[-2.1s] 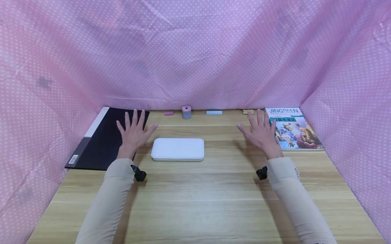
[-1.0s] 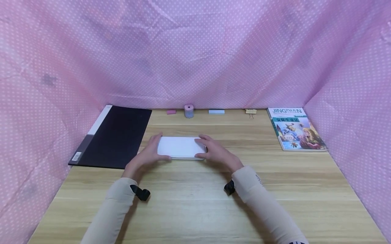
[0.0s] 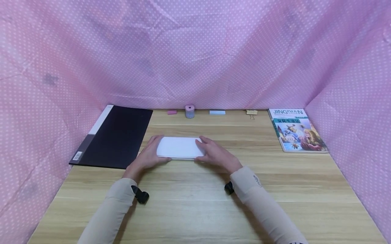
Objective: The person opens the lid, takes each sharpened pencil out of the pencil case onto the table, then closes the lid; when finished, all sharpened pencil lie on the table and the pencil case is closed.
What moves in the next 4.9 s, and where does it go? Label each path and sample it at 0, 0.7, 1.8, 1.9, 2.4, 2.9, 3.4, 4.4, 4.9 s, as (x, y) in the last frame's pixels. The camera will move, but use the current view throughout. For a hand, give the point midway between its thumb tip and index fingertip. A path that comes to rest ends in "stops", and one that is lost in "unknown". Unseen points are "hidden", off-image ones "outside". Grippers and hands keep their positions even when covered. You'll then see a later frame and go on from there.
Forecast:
right hand: (193, 151) (193, 151) (193, 149) (193, 148) (195, 141) (201, 129) (204, 127) (191, 144) (191, 146)

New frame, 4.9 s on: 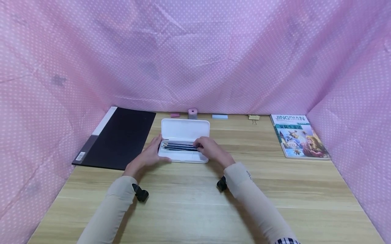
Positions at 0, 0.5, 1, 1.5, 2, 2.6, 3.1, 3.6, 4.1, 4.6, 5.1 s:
dark blue striped pencil: hidden (185, 144) (221, 142) (238, 145) stops
dark blue striped pencil: hidden hidden hidden hidden hidden hidden hidden hidden (185, 149) (209, 145) (237, 152)
right hand: (194, 148) (199, 146) (231, 144) (248, 147) (248, 148) (220, 140) (195, 150) (194, 151) (197, 150) (224, 148) (250, 154)

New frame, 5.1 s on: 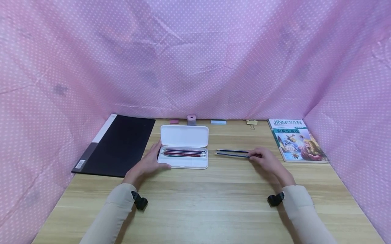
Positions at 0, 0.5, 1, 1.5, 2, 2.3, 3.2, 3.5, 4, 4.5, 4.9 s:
black striped pencil: hidden hidden hidden hidden hidden hidden (185, 157) (187, 155) (211, 151) (239, 160) (242, 164)
right hand: (249, 158) (251, 158) (251, 157) (218, 150) (194, 159) (194, 159) (193, 158) (197, 155) (219, 154) (249, 162) (254, 165)

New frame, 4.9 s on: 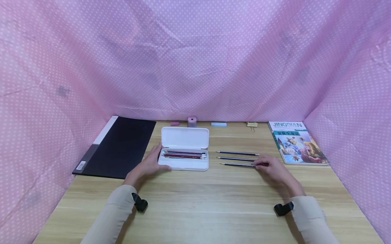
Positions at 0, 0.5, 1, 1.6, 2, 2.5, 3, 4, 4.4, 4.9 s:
red striped pencil: hidden hidden hidden hidden hidden (184, 157) (185, 156) (229, 166) (241, 173) (243, 171)
right hand: (255, 167) (253, 167) (244, 161) (200, 156) (193, 156) (192, 158) (196, 157) (242, 170) (255, 175) (256, 174)

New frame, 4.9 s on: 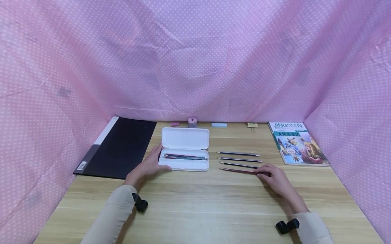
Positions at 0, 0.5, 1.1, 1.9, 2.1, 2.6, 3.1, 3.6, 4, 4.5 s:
teal striped pencil: hidden hidden hidden (185, 158) (186, 157) (206, 156) (236, 163) (246, 178) stops
right hand: (256, 175) (257, 174) (225, 159) (199, 160) (200, 160) (216, 158) (248, 167) (262, 184) stops

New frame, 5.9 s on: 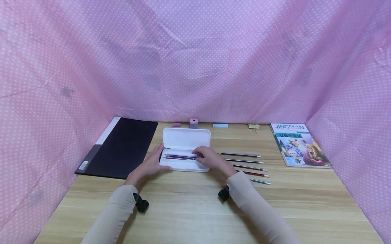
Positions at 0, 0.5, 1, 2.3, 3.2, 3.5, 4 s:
pink striped pencil: (186, 157) (185, 159) (196, 154) (248, 185) (250, 187) stops
right hand: (193, 157) (192, 159) (205, 157) (259, 189) (262, 190) (254, 183) (213, 159)

